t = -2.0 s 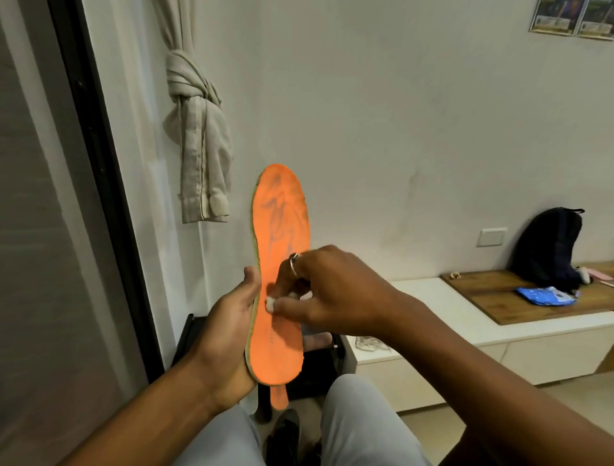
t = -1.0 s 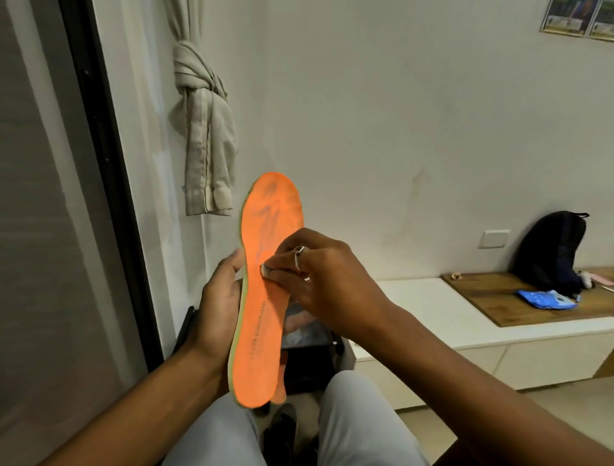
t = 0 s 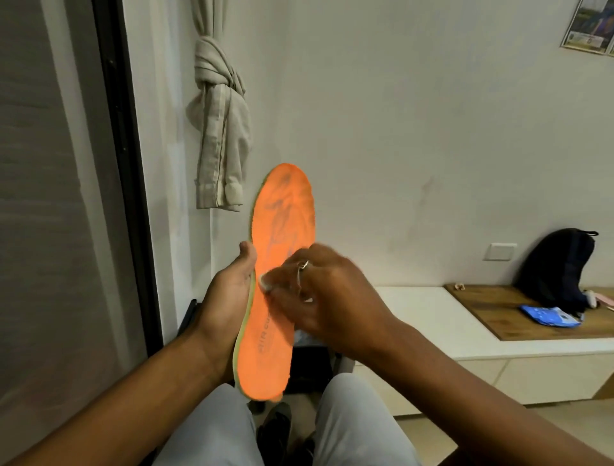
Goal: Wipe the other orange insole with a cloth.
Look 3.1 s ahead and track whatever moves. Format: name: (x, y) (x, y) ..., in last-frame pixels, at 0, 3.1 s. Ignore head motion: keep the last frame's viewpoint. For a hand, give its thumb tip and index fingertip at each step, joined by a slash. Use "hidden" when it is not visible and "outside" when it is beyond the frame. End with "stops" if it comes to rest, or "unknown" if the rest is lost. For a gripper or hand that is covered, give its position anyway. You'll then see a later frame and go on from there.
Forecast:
orange insole: (272, 282) (276, 304)
small white cloth: (265, 283) (275, 263)
left hand: (245, 235)/(300, 247) (259, 239)/(316, 252)
right hand: (275, 288)/(266, 277) (282, 268)/(277, 253)

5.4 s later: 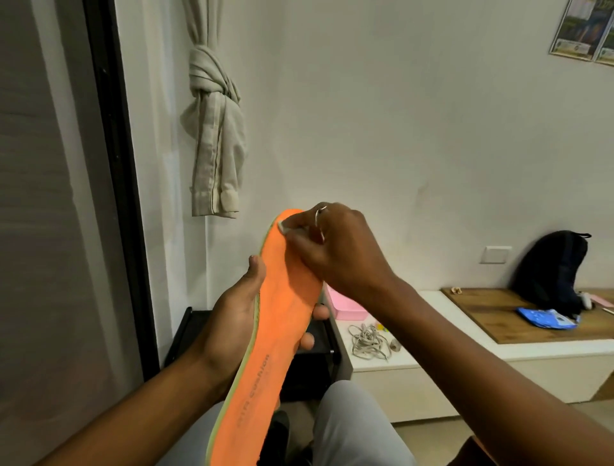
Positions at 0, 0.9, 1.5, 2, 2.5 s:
small white cloth: (284, 228) (296, 247) (265, 265) (306, 217) (279, 270)
left hand: (269, 246)/(308, 253) (262, 249)/(325, 271) (259, 251)/(319, 264) unknown
right hand: (291, 226)/(286, 224) (303, 247)/(299, 242) (273, 268)/(267, 260) (311, 215)/(308, 212) (281, 263)/(275, 261)

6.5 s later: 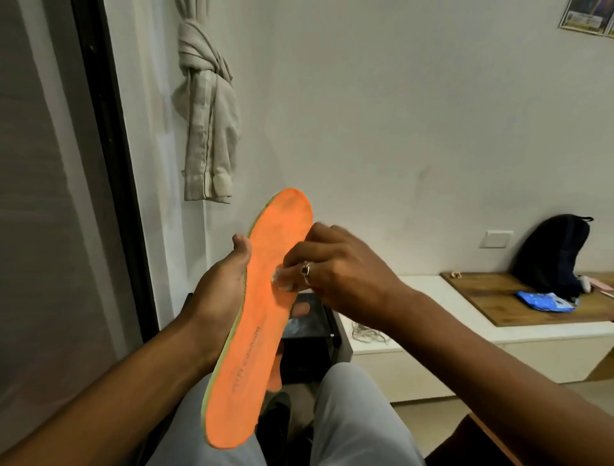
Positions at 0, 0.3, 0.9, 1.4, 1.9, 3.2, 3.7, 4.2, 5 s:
orange insole: (263, 314) (264, 314) (265, 315) (260, 315) (264, 318) (267, 286) (277, 286) (266, 265) (259, 253)
small white cloth: hidden hidden (290, 263) (254, 292) (269, 263) (269, 289) (291, 260) (252, 295) (255, 268)

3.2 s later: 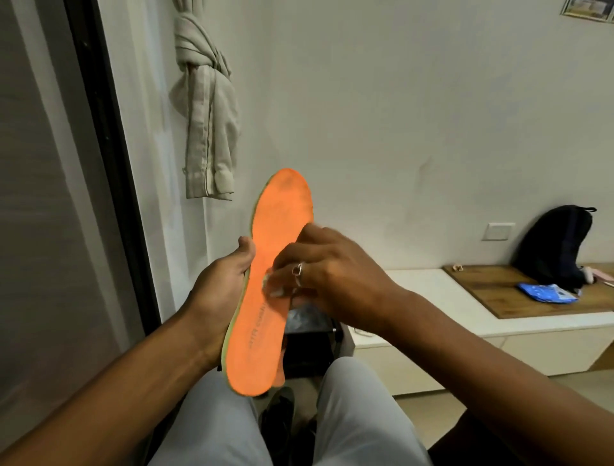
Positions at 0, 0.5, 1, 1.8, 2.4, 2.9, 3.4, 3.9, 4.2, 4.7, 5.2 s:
orange insole: (267, 282) (276, 281) (266, 261) (258, 249) (256, 247) (259, 241) (254, 242) (251, 242) (261, 244) (252, 237) (249, 238)
small white cloth: (269, 284) (291, 255) (252, 291) (254, 264) (251, 286) (256, 260) (243, 262) (230, 277) (246, 260) (254, 257) (256, 273)
left hand: (251, 233)/(295, 248) (250, 221)/(282, 243) (244, 233)/(296, 246) (236, 231)/(294, 243) (236, 226)/(298, 243) (237, 227)/(297, 241) (230, 225)/(290, 241) (223, 222)/(283, 240) (237, 227)/(296, 246) (227, 222)/(282, 233) (222, 220)/(282, 234)
right hand: (281, 287)/(271, 280) (305, 258)/(294, 258) (263, 291)/(251, 286) (265, 263)/(257, 259) (263, 280)/(254, 279) (267, 259)/(260, 257) (256, 259)/(245, 255) (244, 276)/(234, 268) (258, 259)/(248, 251) (269, 261)/(259, 257) (267, 275)/(271, 284)

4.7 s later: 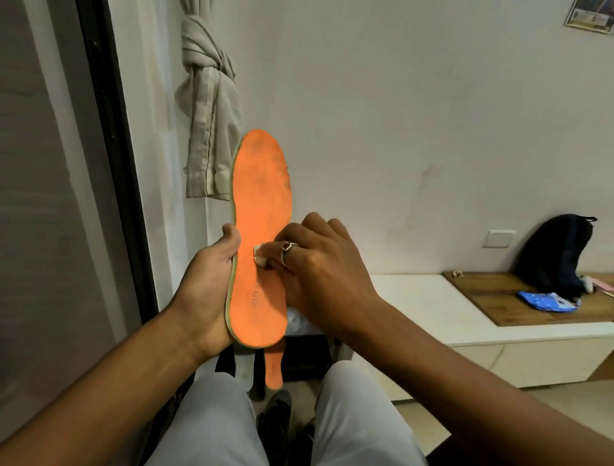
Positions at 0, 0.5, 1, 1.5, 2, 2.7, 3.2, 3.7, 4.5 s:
orange insole: (258, 237) (255, 239) (246, 238) (236, 238) (256, 246) (278, 259) (260, 281) (277, 295) (263, 322)
small white cloth: (259, 258) (261, 273) (262, 279) (235, 320) (248, 297) (283, 220) (259, 274) (290, 202) (245, 234)
left hand: (233, 223)/(287, 234) (229, 220)/(287, 235) (217, 218)/(282, 225) (205, 216)/(265, 219) (229, 223)/(289, 238) (253, 233)/(299, 231) (255, 223)/(301, 233) (267, 234)/(298, 242) (230, 216)/(301, 228)
right hand: (274, 262)/(264, 257) (272, 276)/(276, 285) (271, 281)/(270, 284) (244, 323)/(235, 317) (260, 295)/(252, 288) (291, 216)/(291, 224) (268, 269)/(254, 266) (299, 205)/(291, 201) (256, 233)/(247, 227)

